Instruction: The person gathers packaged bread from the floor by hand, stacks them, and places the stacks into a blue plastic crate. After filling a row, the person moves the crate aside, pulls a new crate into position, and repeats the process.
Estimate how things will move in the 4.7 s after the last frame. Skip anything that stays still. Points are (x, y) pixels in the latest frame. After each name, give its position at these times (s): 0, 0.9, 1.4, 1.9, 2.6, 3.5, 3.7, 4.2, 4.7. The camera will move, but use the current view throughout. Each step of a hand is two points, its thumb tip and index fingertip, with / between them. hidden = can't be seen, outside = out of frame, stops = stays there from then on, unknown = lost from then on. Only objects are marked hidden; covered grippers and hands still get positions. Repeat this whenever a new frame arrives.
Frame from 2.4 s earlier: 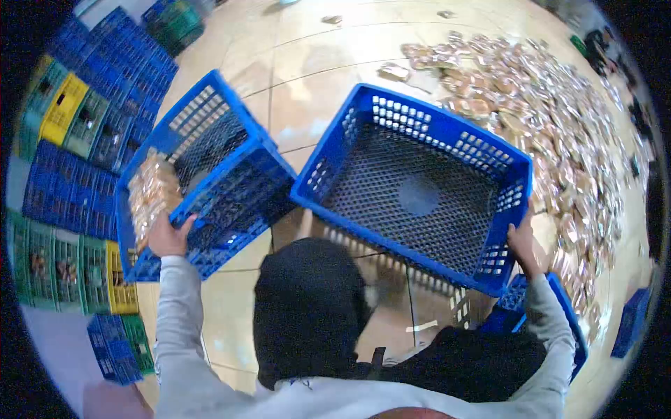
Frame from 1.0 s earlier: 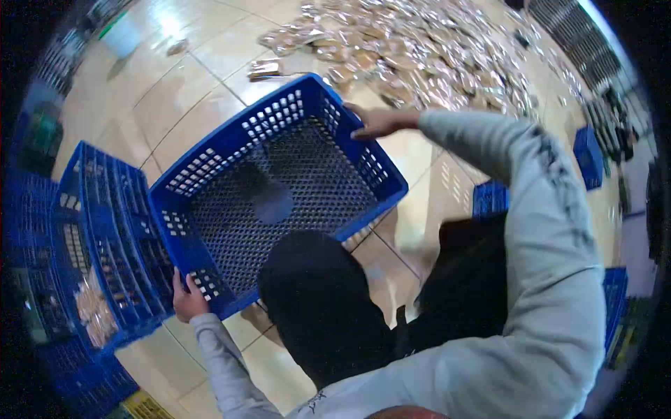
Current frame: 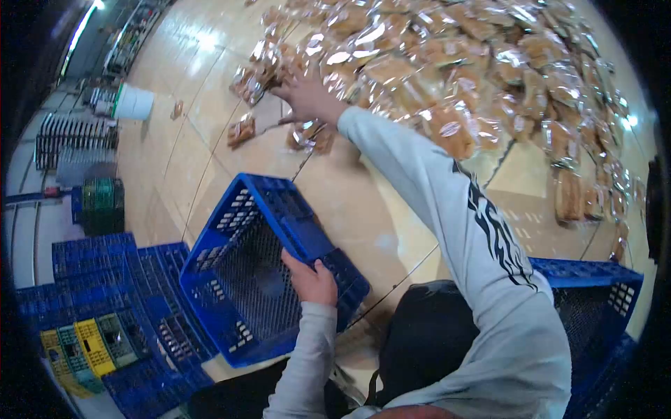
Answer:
blue plastic crate: (267, 272) (243, 255) (246, 237) stops
stack of packaged bread: hidden hidden hidden (430, 242) (461, 294) (476, 274) (455, 266) (454, 291) (440, 288)
left hand: (315, 260)/(285, 244) (275, 244)/(254, 226) (285, 221)/(254, 209) (354, 258)/(348, 229) (444, 259)/(446, 250) (433, 219)/(412, 183) (413, 246)/(427, 234) (425, 327)/(432, 251) (439, 311)/(427, 251)
right hand: (283, 119)/(275, 86) (365, 214)/(336, 175) (364, 208)/(367, 176) (438, 232)/(445, 216) (452, 302)/(468, 275) (498, 290)/(491, 271) (485, 278)/(476, 258) (437, 309)/(461, 279) (421, 317)/(444, 274)

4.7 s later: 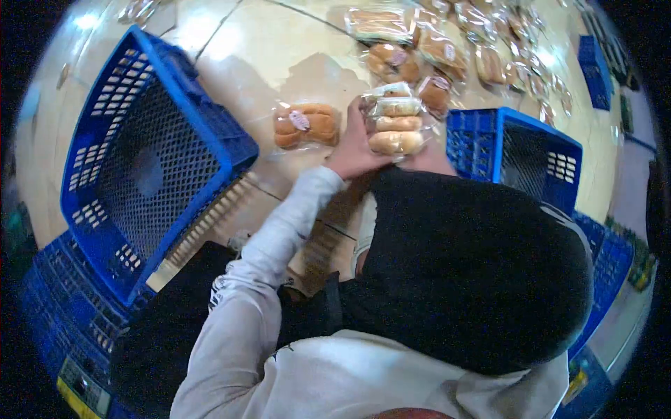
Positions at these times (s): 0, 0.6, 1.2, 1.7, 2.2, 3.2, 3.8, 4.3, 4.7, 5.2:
stack of packaged bread: (394, 124) (319, 135) (353, 53) hidden (82, 206) (84, 202) (98, 202) stops
stack of packaged bread: hidden hidden hidden hidden hidden hidden hidden hidden (438, 41) (391, 96)
left hand: (399, 157)/(365, 92) (294, 159)/(290, 144) (357, 189)/(282, 28) unknown
right hand: (385, 158)/(395, 105) (324, 153)/(292, 130) (368, 158)/(358, 38) unknown

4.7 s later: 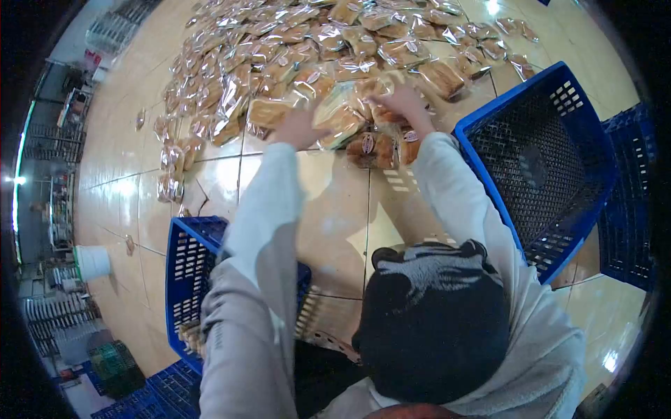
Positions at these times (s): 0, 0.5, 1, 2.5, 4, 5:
stack of packaged bread: (384, 103) (376, 181) (386, 191) (408, 193) (179, 380) (220, 360)
left hand: (331, 135)/(319, 100) (348, 189)/(325, 164) (334, 197)/(309, 176) (391, 188)/(376, 187) (195, 399)/(170, 381) (218, 363)/(202, 361)
right hand: (369, 99)/(390, 79) (379, 187)/(364, 149) (396, 205)/(393, 178) (400, 199)/(415, 170) (196, 382)/(166, 359) (250, 371)/(222, 349)

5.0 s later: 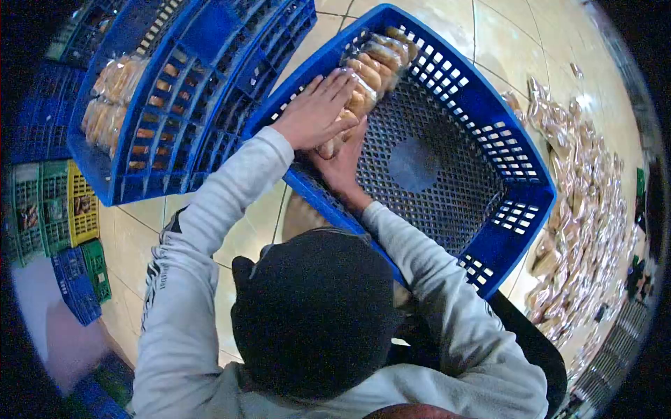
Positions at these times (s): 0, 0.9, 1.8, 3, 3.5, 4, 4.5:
stack of packaged bread: (344, 110) (350, 116) (348, 108) (329, 133) (341, 125) stops
left hand: (352, 118)/(355, 77) (357, 115)/(363, 80) (352, 106)/(354, 69) (320, 78)/(321, 66) (358, 114)/(368, 89) (356, 115)/(357, 78) (355, 114)/(356, 78)
right hand: (307, 151)/(361, 117) (366, 136)/(340, 135) (369, 93)/(358, 87) (330, 178)/(331, 163) (332, 161)/(332, 155) (362, 134)/(348, 127) (355, 135)/(328, 129)

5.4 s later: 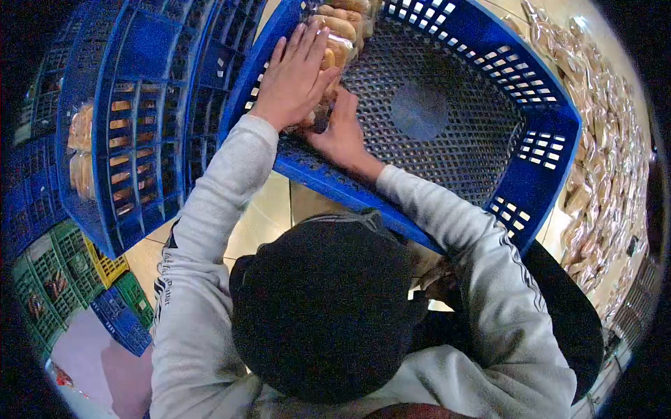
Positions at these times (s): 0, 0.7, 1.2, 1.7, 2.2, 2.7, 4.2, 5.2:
left hand: (332, 67)/(324, 29) (318, 48)/(313, 21) (334, 69)/(324, 28) (332, 69)/(321, 27) (328, 67)/(319, 27) (321, 70)/(314, 31) (511, 46)/(499, 32) (506, 48)/(490, 30)
right hand: (309, 127)/(334, 86) (302, 140)/(309, 131) (352, 101)/(360, 85) (393, 32)/(395, 35) (425, 92)/(423, 77) (577, 82)/(576, 72) (608, 117)/(610, 114) (554, 35)/(542, 34)

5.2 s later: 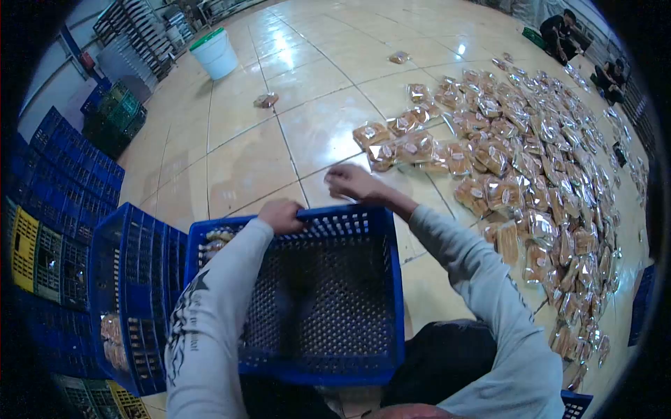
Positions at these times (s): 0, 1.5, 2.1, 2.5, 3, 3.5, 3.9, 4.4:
clear pack of brown bread rolls: (341, 183) (405, 231) (405, 231) (405, 231) (405, 231) (405, 231) (405, 231) hidden
clear pack of brown bread: (371, 135) (371, 135) (393, 159) (441, 196) (441, 196) (441, 196) hidden hidden
clear pack of pale bread: (416, 147) (416, 147) (416, 147) (458, 219) (506, 201) hidden hidden hidden
clear pack of bread buns: hidden hidden (429, 150) (429, 150) (447, 174) (452, 230) (452, 275) (429, 292)
left hand: (308, 227)/(299, 218) (312, 227)/(306, 222) (316, 229)/(308, 224) (312, 228)/(307, 223) (317, 227)/(309, 222) (316, 227)/(307, 220) (311, 222)/(297, 213) (230, 231)/(225, 214)
right hand: (326, 181)/(327, 185) (346, 165)/(342, 138) (376, 196)/(379, 163) (428, 241)/(432, 210) (435, 178)/(446, 155) (438, 258)/(436, 226) (432, 313)/(433, 292) (410, 297)/(419, 269)

